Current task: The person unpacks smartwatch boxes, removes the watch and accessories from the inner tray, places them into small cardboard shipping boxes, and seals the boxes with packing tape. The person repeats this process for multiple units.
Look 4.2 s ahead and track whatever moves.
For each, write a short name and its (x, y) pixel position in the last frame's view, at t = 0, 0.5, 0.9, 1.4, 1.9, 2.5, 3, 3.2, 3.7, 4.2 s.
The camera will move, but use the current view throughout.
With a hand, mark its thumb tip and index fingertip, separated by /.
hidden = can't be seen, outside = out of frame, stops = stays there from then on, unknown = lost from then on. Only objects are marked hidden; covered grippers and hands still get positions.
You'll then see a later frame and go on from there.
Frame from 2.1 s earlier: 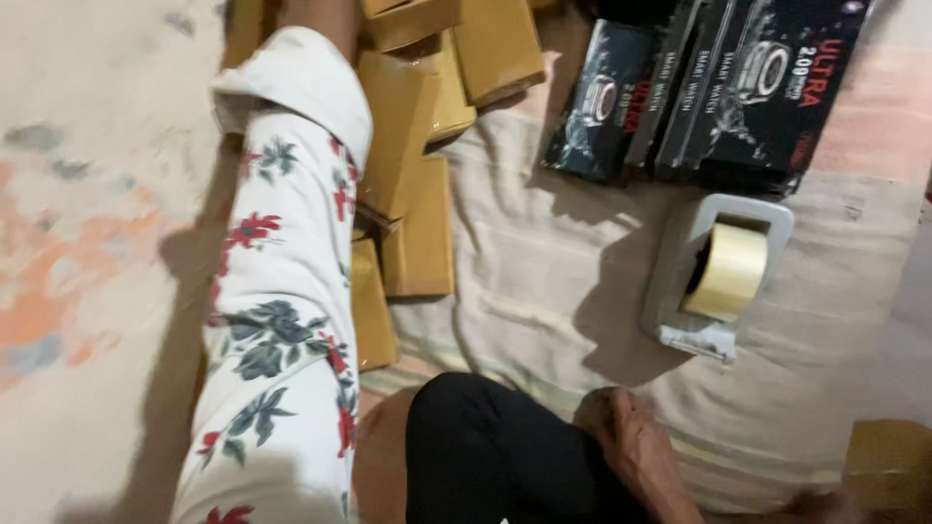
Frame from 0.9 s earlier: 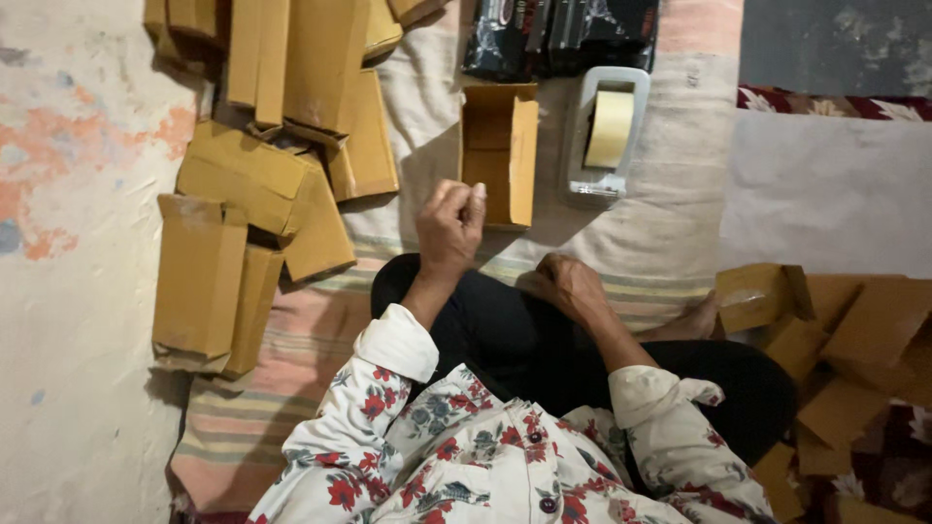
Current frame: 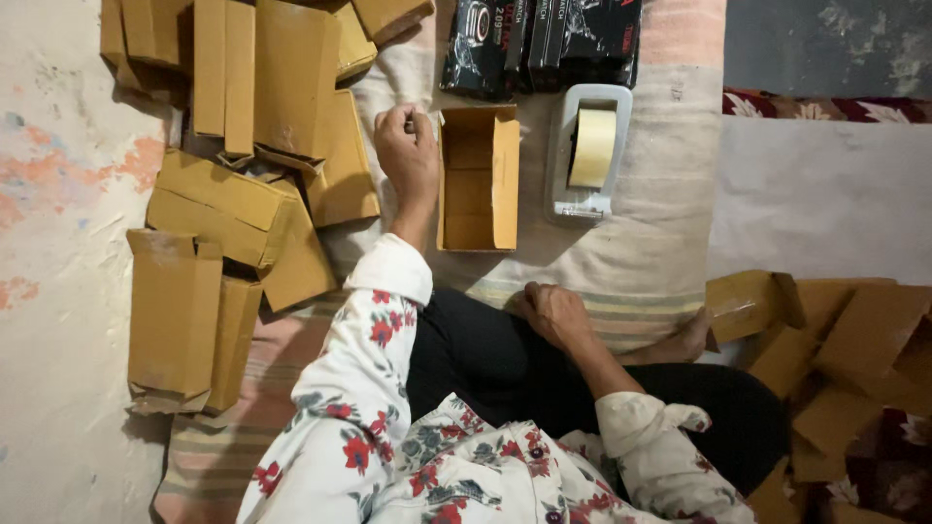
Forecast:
open brown cardboard shipping box: (479, 178) (501, 195) (677, 228) (675, 200) stops
black ULTRA smartwatch box lid: (475, 41) (475, 41) (475, 41) (475, 41) (487, 51) (474, 93) (466, 142) (487, 172) (504, 205) (541, 236)
left hand: (419, 112)/(415, 110) (459, 201)/(454, 212) (646, 224)/(620, 226) (485, 134)/(483, 133) (497, 90)/(454, 71) (457, 113)/(428, 93) (490, 177)/(451, 108) (500, 179)/(491, 154) (507, 228)/(512, 228) (544, 243)/(526, 230)
right hand: (517, 304)/(532, 300) (515, 285)/(573, 228) (697, 272)/(707, 256) (676, 237)/(724, 229) (542, 307)/(547, 281) (536, 296)/(546, 271) (533, 304)/(545, 283) (539, 273)/(547, 245) (579, 242)/(557, 239) (533, 281)/(564, 221)

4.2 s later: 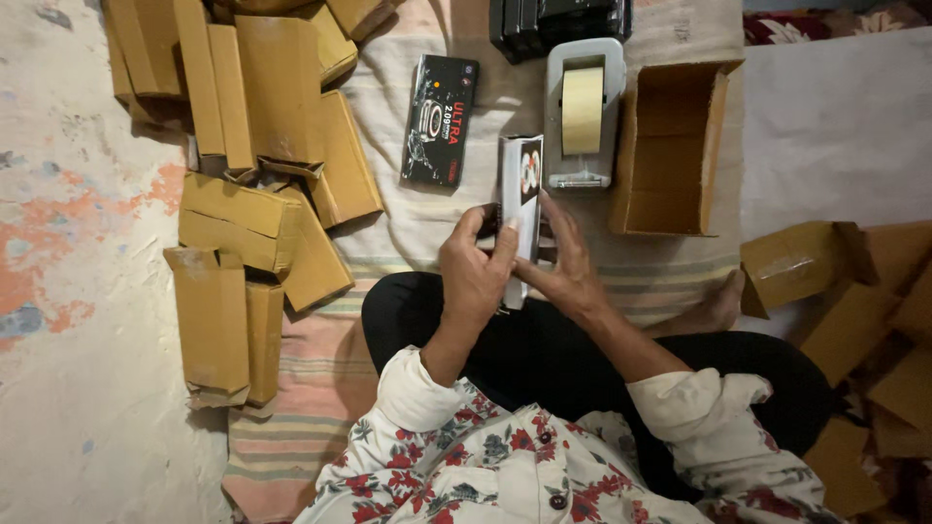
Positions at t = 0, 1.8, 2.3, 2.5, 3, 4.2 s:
black ULTRA smartwatch box lid: (505, 218) (550, 199) (506, 207) (434, 160) (407, 165) (407, 165)
black ULTRA smartwatch box: (438, 122) outside (559, 17) (559, 17) (559, 17) hidden
white tray with smartwatch, strap and charger: (524, 215) hidden (548, 220) (548, 208) (596, 170) (543, 165)
left hand: (513, 224)/(500, 211) outside (524, 211)/(495, 156) (450, 165)/(442, 133) (530, 226)/(527, 198) (481, 174)/(464, 131)
right hand: (513, 264)/(545, 194) (593, 218)/(526, 200) (557, 237)/(542, 222) (566, 228)/(553, 207) (615, 197)/(592, 177) (589, 215)/(597, 198)

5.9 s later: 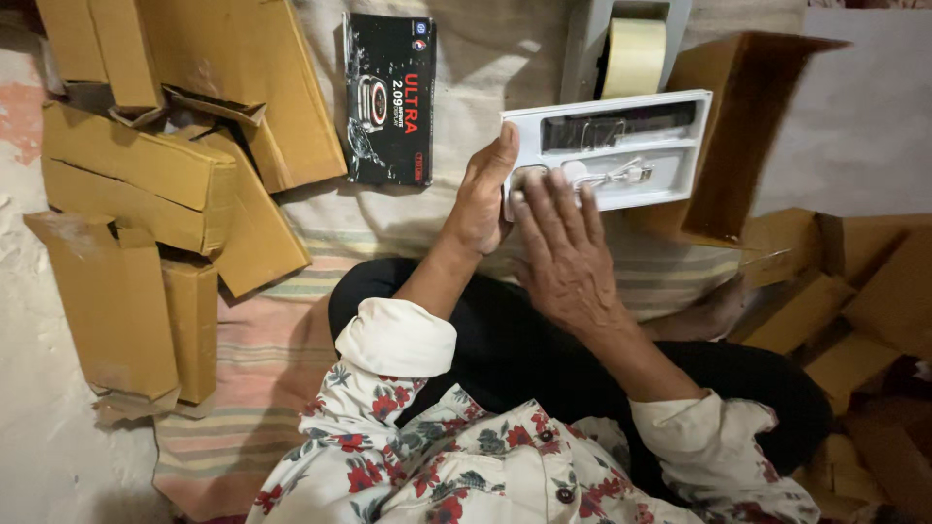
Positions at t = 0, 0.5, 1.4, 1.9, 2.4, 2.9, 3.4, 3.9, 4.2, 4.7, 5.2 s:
white tray with smartwatch, strap and charger: (606, 153) (621, 163) (563, 126) (563, 184) (561, 186) (578, 240) (549, 183) (609, 159) (596, 164) (552, 196) (547, 192)
left hand: (503, 129)/(550, 132) (508, 142)/(552, 139) (453, 114)/(490, 105) (483, 117)/(516, 122) (525, 139)/(537, 125) (579, 193)/(567, 190) (536, 142)/(520, 142) (590, 197)/(561, 157) (558, 162)/(553, 159) (497, 127)/(522, 125) (489, 123)/(517, 125)
right hand: (508, 260)/(520, 192) (512, 244)/(571, 150) (561, 212)/(619, 150) (640, 186)/(666, 160) (574, 221)/(578, 198) (632, 175)/(640, 190) (538, 231)/(557, 208) (619, 190)/(613, 173) (609, 191)/(601, 178) (576, 212)/(566, 211) (594, 208)/(574, 228)

